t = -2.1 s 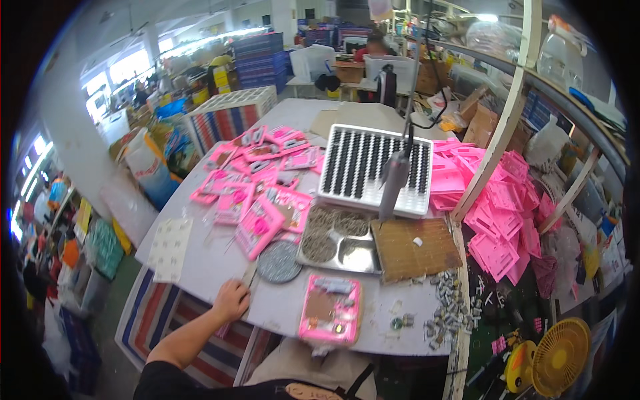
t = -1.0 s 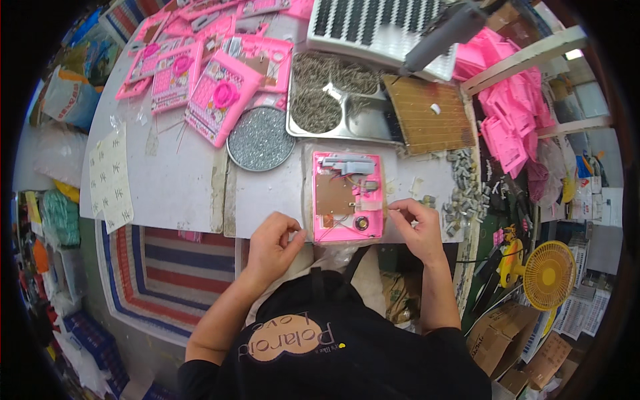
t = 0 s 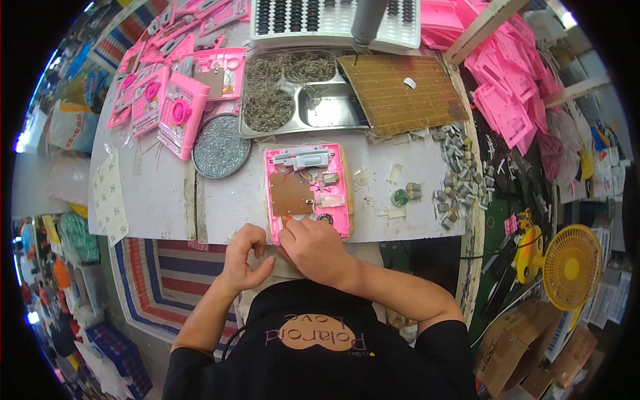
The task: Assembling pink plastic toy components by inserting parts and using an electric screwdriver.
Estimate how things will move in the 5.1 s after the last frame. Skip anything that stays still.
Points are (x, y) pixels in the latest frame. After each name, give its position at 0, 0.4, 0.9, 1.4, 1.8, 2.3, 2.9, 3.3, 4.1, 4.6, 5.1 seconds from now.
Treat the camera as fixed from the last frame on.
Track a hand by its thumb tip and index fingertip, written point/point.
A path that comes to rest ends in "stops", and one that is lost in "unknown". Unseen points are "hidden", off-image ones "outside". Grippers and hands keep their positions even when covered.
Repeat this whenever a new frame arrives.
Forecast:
pink plastic back cover: (503, 116) (503, 116) (503, 116) (503, 116) (503, 116) (507, 110) (566, 117) (352, 167) (290, 162) (229, 168) (286, 149)
left hand: (275, 256)/(266, 244) (279, 245)/(277, 233) (313, 202)/(320, 183) (320, 204)/(330, 177) (318, 209)/(328, 179) (324, 215)/(331, 182) (301, 193)/(312, 167) (325, 197)/(331, 156) (272, 205)/(274, 177) (216, 213)/(212, 185) (270, 204)/(287, 178)
right hand: (287, 245)/(288, 238) (336, 203)/(338, 189) (331, 183)/(338, 179) (425, 129)/(425, 114) (516, 124)/(520, 125) (522, 111)/(525, 115) (592, 98)/(597, 112) (422, 88)/(425, 102) (389, 179)/(354, 170) (333, 173)/(343, 157) (330, 187)/(342, 137)

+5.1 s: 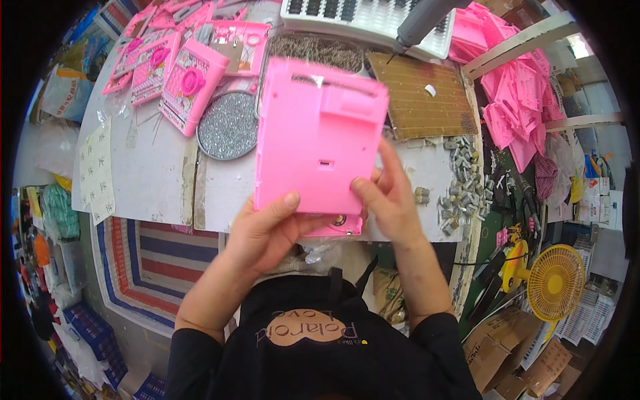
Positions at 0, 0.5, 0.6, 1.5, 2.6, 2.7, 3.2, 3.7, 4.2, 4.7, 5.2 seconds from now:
pink plastic back cover: (320, 138) (325, 153) (343, 151) (322, 185) stops
left hand: (293, 195)/(309, 168) (298, 181)/(273, 133) (319, 173)/(293, 113) (293, 218)/(278, 180) (230, 134)/(228, 134) (231, 132)/(226, 134) (278, 159)/(277, 157) (286, 166)/(287, 159) (228, 139)/(224, 138) (274, 185)/(271, 180) (331, 216)/(337, 206)
right hand: (355, 183)/(368, 133) (362, 179)/(388, 131) (377, 170)/(401, 126) (348, 214)/(345, 177) (241, 118)/(245, 113) (240, 111)/(249, 106) (351, 141)/(362, 137) (347, 133)/(354, 126) (240, 121)/(243, 119) (297, 132)/(305, 125) (355, 188)/(353, 181)

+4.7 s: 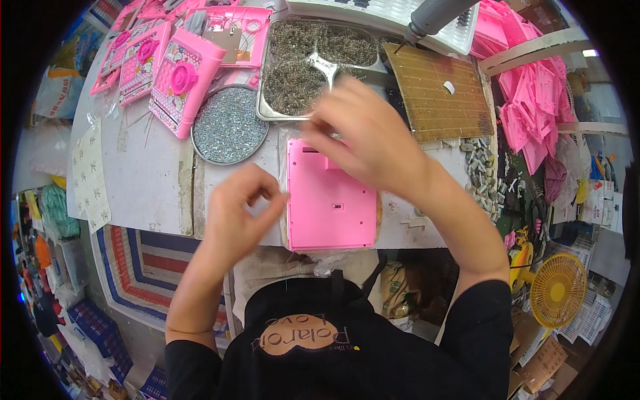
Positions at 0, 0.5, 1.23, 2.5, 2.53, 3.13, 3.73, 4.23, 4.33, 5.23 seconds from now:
gray electric screwdriver: (441, 13) (441, 13) hidden (507, 261) (506, 261) (464, 290) (443, 286) (467, 220) (506, 178) (462, 129)
left hand: (277, 196)/(273, 191) (339, 226)/(346, 216) (267, 172)/(266, 162) (344, 236)/(348, 228) (344, 237)/(349, 228) (340, 210)/(340, 202) (344, 217)/(346, 205) (342, 217)/(343, 210) (341, 216)/(341, 209) (320, 205)/(314, 201)
right hand: (301, 138)/(309, 129) (365, 195)/(363, 188) (462, 120)/(466, 102) (452, 292)/(457, 249) (449, 292)/(452, 248) (395, 289)/(405, 273) (362, 266)/(376, 261) (381, 215)/(392, 205) (406, 176)/(419, 168) (387, 137)/(390, 115)

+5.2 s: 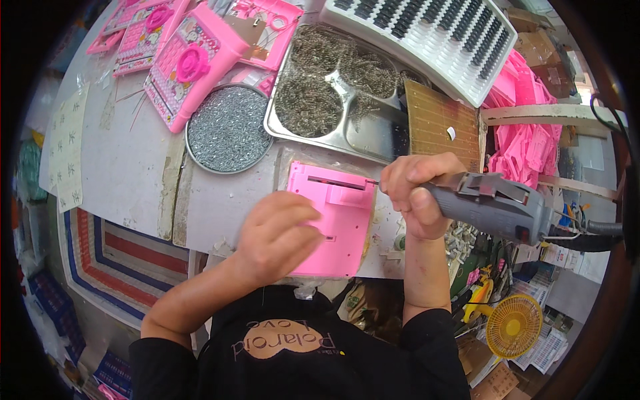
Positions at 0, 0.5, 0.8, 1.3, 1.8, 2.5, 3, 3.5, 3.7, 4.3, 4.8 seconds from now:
gray electric screwdriver: (475, 203) (454, 183) (508, 208) (503, 176) (486, 265) (466, 217) (430, 203) (480, 218) (483, 228) (491, 246) (493, 245)
left hand: (316, 233)/(313, 230) (299, 227)/(294, 227) (304, 228)/(296, 227) (289, 233)/(282, 231) (309, 248)/(306, 238) (289, 227)/(278, 220) (298, 230)/(289, 221) (296, 225)/(283, 219) (308, 215)/(293, 211) (299, 196)/(292, 205) (293, 200)/(286, 207)
right hand: (411, 197)/(417, 174) (363, 186)/(374, 174) (460, 224)/(454, 183) (426, 187)/(447, 133) (375, 323)/(400, 267) (339, 213)/(364, 172) (283, 202)/(297, 172) (356, 232)/(369, 180) (375, 254)/(384, 195) (429, 253)/(436, 204) (441, 234)/(449, 191)

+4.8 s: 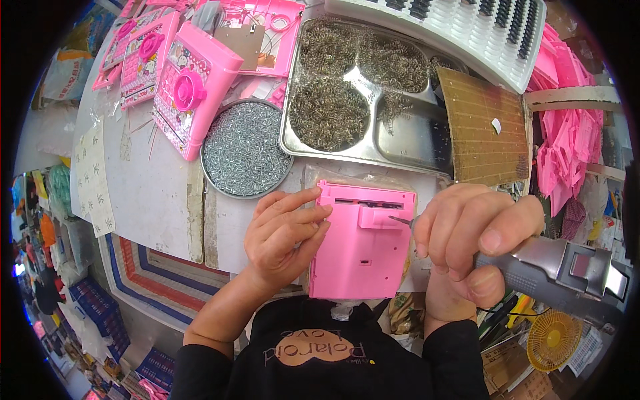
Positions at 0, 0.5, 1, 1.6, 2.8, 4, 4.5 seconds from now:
pink plastic back cover: (362, 241) (362, 241) (362, 241) (362, 241) (362, 246) (373, 247) (380, 250)
gray electric screwdriver: (540, 272) (544, 274) (544, 271) (559, 100) (455, 26) stops
left hand: (322, 221)/(313, 232) (319, 223)/(308, 234) (314, 236)/(304, 243) (308, 240)/(298, 242) (311, 196)/(305, 197) (370, 222)/(370, 222) (370, 226)/(364, 229)
right hand: (474, 299)/(493, 239) (475, 295)/(501, 238) (485, 300)/(512, 241) (388, 225)/(462, 147) (387, 235)/(416, 190) (395, 227)/(402, 188) (416, 218)/(417, 181)

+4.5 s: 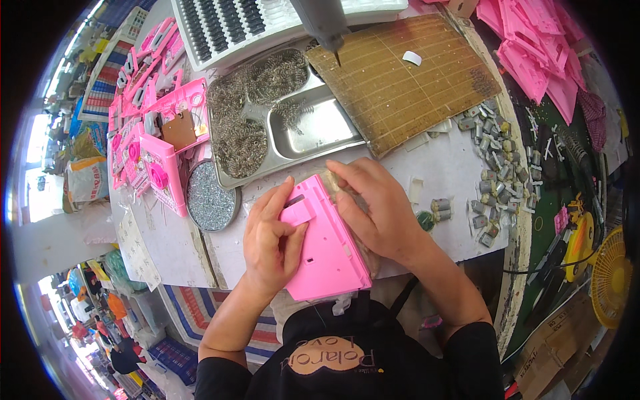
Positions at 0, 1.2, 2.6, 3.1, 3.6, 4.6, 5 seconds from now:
pink toy housing with circuit board: hidden hidden (282, 270) (274, 340) (278, 354) (288, 348) hidden
pink plastic back cover: (314, 240) (319, 245) (324, 282) (305, 336) (308, 351) (319, 346) (329, 233)
left hand: (307, 221)/(290, 225) (311, 225)/(290, 227) (282, 196)/(320, 198) (269, 308)/(303, 280) (256, 321)/(300, 304) (283, 319)/(326, 292) (258, 240)/(244, 227)
right hand: (342, 198)/(333, 163) (323, 159)/(290, 178) (311, 282)/(280, 266) (295, 360)/(261, 313) (303, 361)/(278, 336) (300, 361)/(277, 327) (292, 206)/(325, 159)

